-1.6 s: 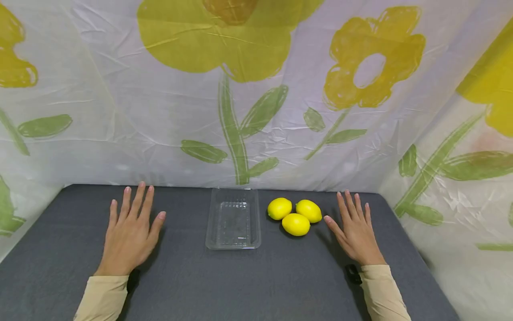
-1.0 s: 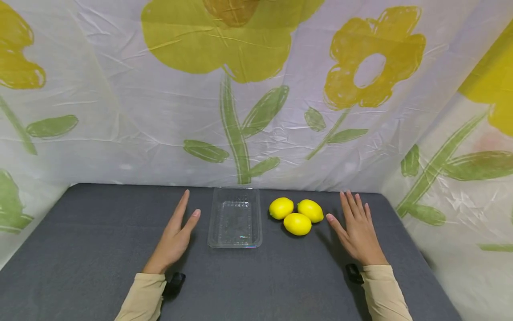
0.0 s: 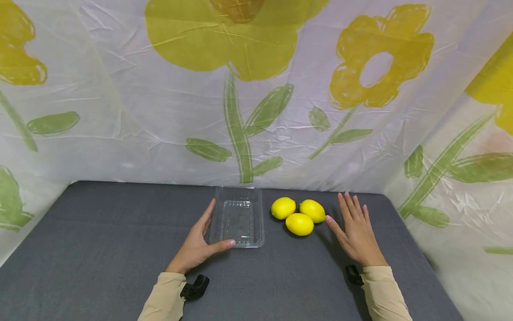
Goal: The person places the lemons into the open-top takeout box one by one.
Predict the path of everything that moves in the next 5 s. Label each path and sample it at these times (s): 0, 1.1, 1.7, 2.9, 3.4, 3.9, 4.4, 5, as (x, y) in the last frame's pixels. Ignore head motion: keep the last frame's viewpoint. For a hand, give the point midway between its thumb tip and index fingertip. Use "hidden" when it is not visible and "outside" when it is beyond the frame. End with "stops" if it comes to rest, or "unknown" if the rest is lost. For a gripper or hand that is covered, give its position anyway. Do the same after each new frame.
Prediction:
yellow lemon: (299, 225) (299, 225) (299, 225) (295, 227) (289, 220) (262, 208) (239, 216) (232, 225)
right hand: (327, 206) (321, 206) (302, 220) (291, 228) (286, 222) (260, 210) (238, 217) (229, 224)

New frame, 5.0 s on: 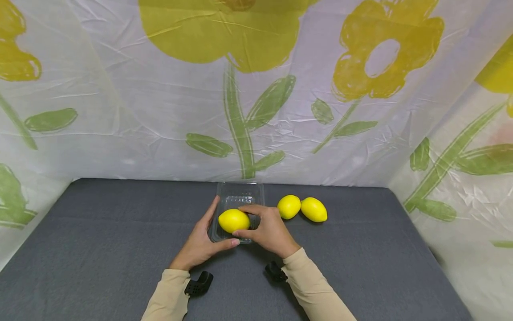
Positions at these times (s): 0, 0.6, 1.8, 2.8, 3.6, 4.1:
right hand: (231, 220) (231, 222) (231, 221) (264, 200) (311, 197) (309, 207)

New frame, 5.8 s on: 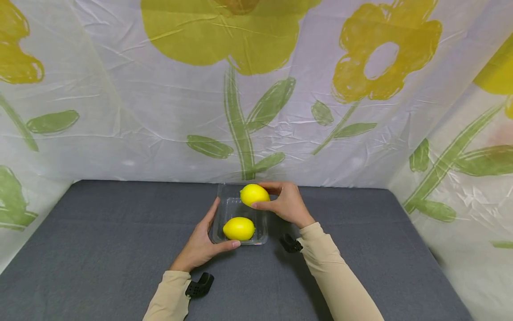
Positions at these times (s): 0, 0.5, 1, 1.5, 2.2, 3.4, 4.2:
yellow lemon: (254, 195) (238, 198) (238, 202) stops
right hand: (250, 195) (234, 196) (234, 199) (231, 201) (230, 201) (284, 196) (288, 205)

